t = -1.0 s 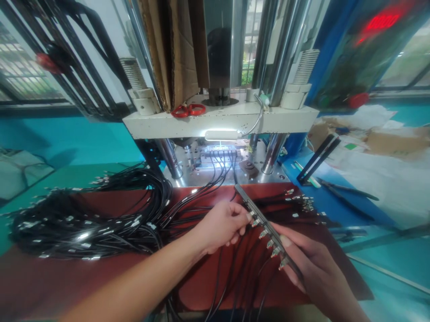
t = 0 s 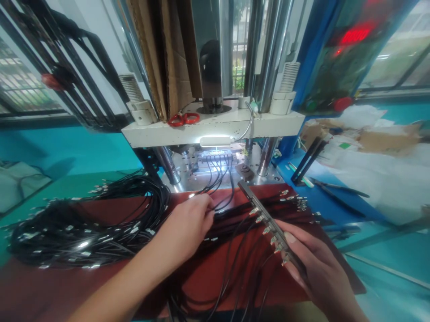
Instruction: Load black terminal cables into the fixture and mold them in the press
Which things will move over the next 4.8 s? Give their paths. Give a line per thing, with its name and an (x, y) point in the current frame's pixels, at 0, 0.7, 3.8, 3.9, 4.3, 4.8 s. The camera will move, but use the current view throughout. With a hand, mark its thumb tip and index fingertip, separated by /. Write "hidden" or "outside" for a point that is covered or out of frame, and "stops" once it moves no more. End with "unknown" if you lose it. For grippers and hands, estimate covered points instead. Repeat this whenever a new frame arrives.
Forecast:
black terminal cable: (214, 209) (238, 138) (124, 192) (134, 191) (134, 186) (39, 232)
left hand: (214, 212)/(214, 214) (231, 152)/(256, 151) (125, 194)/(124, 194) (135, 190)/(134, 197) (128, 164)/(128, 171) (86, 161)/(93, 170)
right hand: (285, 231)/(272, 222) (284, 235)/(271, 224) (279, 238)/(269, 226) (276, 246)/(270, 227) (277, 247)/(268, 226) (280, 233)/(269, 222)

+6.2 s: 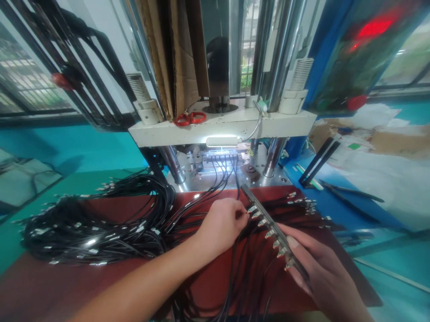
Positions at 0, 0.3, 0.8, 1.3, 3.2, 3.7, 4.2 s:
metal fixture bar: (274, 228) (275, 229) (274, 230) (265, 217) (271, 223) stops
metal fixture bar: (221, 157) (221, 157) (221, 157) (221, 157) (219, 157) (214, 172) (208, 189)
bunch of black terminal cables: (215, 186) (215, 186) (215, 186) (211, 185) (215, 191) (135, 243) (131, 199)
bunch of black terminal cables: (253, 276) (252, 276) (250, 276) (247, 253) (248, 246) stops
left hand: (247, 215)/(248, 222) (251, 212)/(251, 217) (253, 213)/(253, 217) (225, 164)/(223, 168) (229, 174)/(230, 169) (160, 239)/(167, 236) (125, 175)/(111, 185)
right hand: (288, 239)/(277, 226) (289, 240)/(277, 227) (287, 239)/(272, 230) (271, 232)/(267, 228) (232, 143)/(234, 142) unknown

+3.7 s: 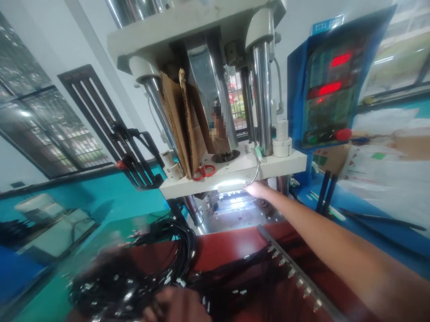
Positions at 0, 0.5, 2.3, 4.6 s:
metal fixture bar: (293, 267) (293, 267) (303, 273) (232, 194)
metal fixture bar: (230, 210) (227, 229) outside hidden
bunch of black terminal cables: (176, 293) (163, 245) hidden hidden
bunch of black terminal cables: (275, 295) (275, 295) (285, 315) (235, 234)
left hand: (192, 290)/(197, 286) (156, 222)/(146, 233) (264, 232)/(275, 236) (223, 205)/(218, 199)

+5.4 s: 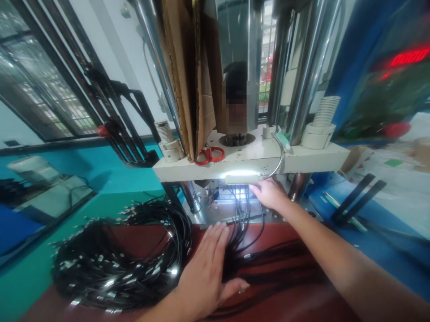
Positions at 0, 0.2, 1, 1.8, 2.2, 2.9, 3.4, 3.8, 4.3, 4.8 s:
metal fixture bar: (236, 186) (233, 185) (234, 187) (230, 186) (228, 185) (228, 184) (225, 185) (226, 188) (239, 188) (241, 188)
left hand: (243, 286)/(230, 231) (243, 284)/(231, 230) (248, 228)/(237, 205) (248, 236)/(237, 212) (248, 237)/(236, 212) (246, 235)/(235, 212) (245, 235)/(234, 212) (219, 214)/(224, 202) (227, 192)/(232, 185) (226, 193)/(233, 182)
right hand: (251, 186)/(253, 183) (247, 185)/(250, 183) (246, 186)/(248, 186) (242, 186)/(243, 184) (235, 184)/(236, 181) (234, 184)/(235, 185) (228, 187)/(230, 183) (231, 187)/(232, 185) (267, 221)/(256, 214) (265, 224)/(255, 215)

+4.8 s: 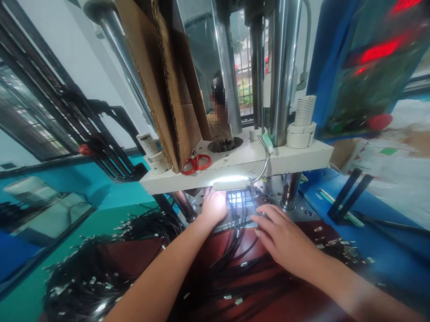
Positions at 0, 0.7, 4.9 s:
left hand: (222, 201)/(228, 188) (231, 197)/(235, 190) unknown

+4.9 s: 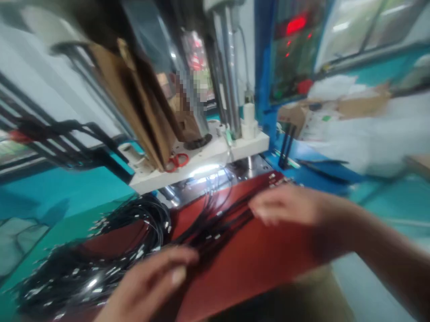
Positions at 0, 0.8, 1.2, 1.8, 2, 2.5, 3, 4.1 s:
bunch of black terminal cables: (208, 207) (206, 193) (199, 200) (186, 203) stops
long straight bundle of black cables: (228, 224) (228, 224) (228, 224) (220, 228) (222, 228) (221, 227) (220, 228) (223, 230)

